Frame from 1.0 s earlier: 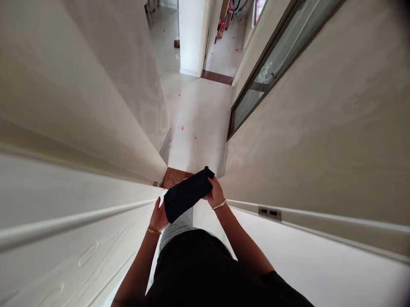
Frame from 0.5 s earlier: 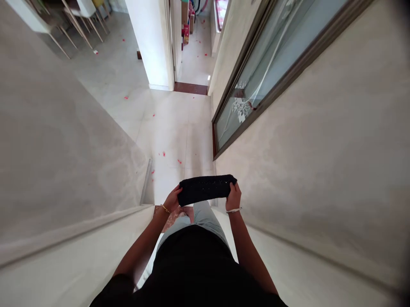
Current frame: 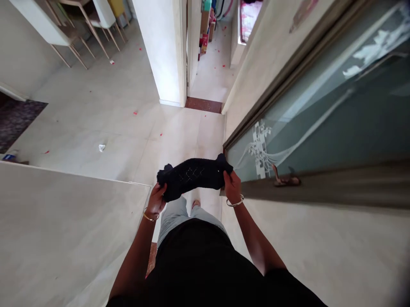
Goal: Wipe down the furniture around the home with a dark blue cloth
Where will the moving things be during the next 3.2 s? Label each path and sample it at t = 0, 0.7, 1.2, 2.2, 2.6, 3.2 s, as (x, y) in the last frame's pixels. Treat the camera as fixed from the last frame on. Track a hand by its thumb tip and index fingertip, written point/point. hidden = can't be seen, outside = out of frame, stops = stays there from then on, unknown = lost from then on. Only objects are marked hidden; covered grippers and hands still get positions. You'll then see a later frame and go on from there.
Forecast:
dark blue cloth: (194, 174) (190, 56) (219, 17) (236, 5) (245, 6) (251, 13)
left hand: (169, 182)/(168, 177) (169, 52)/(174, 48) (200, 13)/(203, 12) outside/(228, 0) (240, 3)/(240, 3) (251, 5)/(255, 7)
right hand: (220, 170)/(217, 170) (211, 61)/(210, 54) (238, 16)/(237, 11) unknown

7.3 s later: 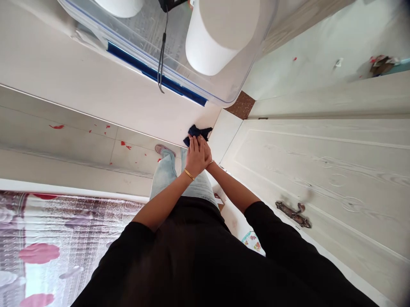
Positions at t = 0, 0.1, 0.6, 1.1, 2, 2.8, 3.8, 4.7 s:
dark blue cloth: (197, 134) (197, 133) (194, 134) (192, 137) (191, 133) (187, 127) (191, 129) (206, 126)
left hand: (210, 155)/(201, 138) (207, 154)/(202, 139) (192, 150)/(187, 141) (197, 149)/(194, 145) (204, 142)/(200, 139) (205, 137)/(202, 134) (202, 137)/(199, 138) (181, 129)/(192, 133)
right hand: (187, 148)/(182, 138) (188, 148)/(185, 139) (193, 128)/(193, 124) (185, 132)/(186, 132) (185, 130)/(185, 131) (184, 128)/(183, 130) (184, 128)/(183, 130) (194, 130)/(191, 129)

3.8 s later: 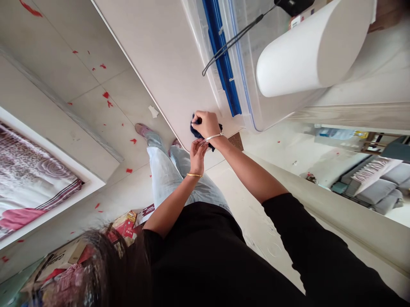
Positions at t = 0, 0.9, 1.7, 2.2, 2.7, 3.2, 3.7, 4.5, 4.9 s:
dark blue cloth: (201, 128) (213, 136) (213, 135) (213, 135) (212, 135) (211, 151) (219, 167) (218, 131) (259, 111)
left hand: (206, 143)/(202, 142) (190, 121)/(198, 132) unknown
right hand: (194, 122)/(192, 123) (201, 132)/(198, 128) (199, 131)/(197, 128) (199, 131)/(197, 127) (200, 131)/(197, 127) (215, 145)/(213, 139) (231, 173)/(236, 162) (224, 127)/(234, 117) (261, 103)/(273, 94)

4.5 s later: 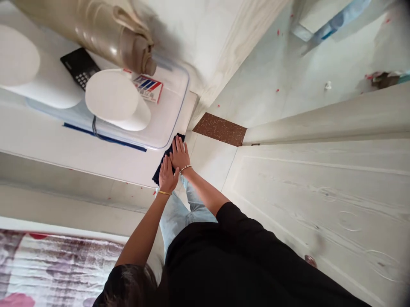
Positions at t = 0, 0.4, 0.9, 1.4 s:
dark blue cloth: (168, 159) (185, 120) (180, 141) (174, 155)
left hand: (178, 168)/(170, 156) (192, 133)/(182, 120) (184, 159)/(178, 148) (106, 140)/(110, 139)
right hand: (171, 152)/(173, 140) (182, 114)/(184, 102) (175, 140)/(175, 126) (172, 147)/(173, 135)

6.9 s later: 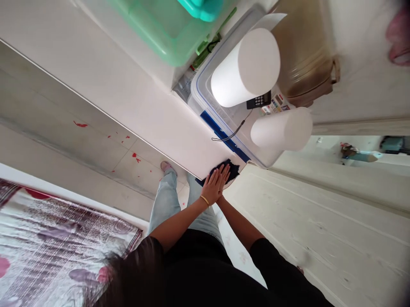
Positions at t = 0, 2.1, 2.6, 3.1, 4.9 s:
dark blue cloth: (220, 173) (205, 167) (165, 137) (214, 178) (200, 163)
left hand: (222, 189)/(222, 174) (209, 181)/(197, 177) (175, 149)/(161, 145) (223, 188)/(211, 182) (203, 175)/(191, 170)
right hand: (210, 169)/(215, 162) (199, 180)/(192, 170) unknown

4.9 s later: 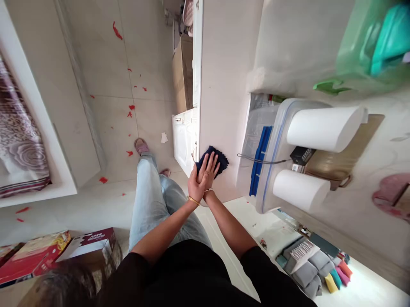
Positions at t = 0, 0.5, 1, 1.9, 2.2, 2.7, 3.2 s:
dark blue cloth: (212, 162) (216, 85) (217, 94) (228, 79) (235, 44) outside (231, 53)
right hand: (197, 164)/(206, 153) (198, 83)/(208, 71) (199, 93)/(210, 82) (226, 71)/(238, 73) (235, 33)/(247, 37) outside (241, 46)/(248, 62)

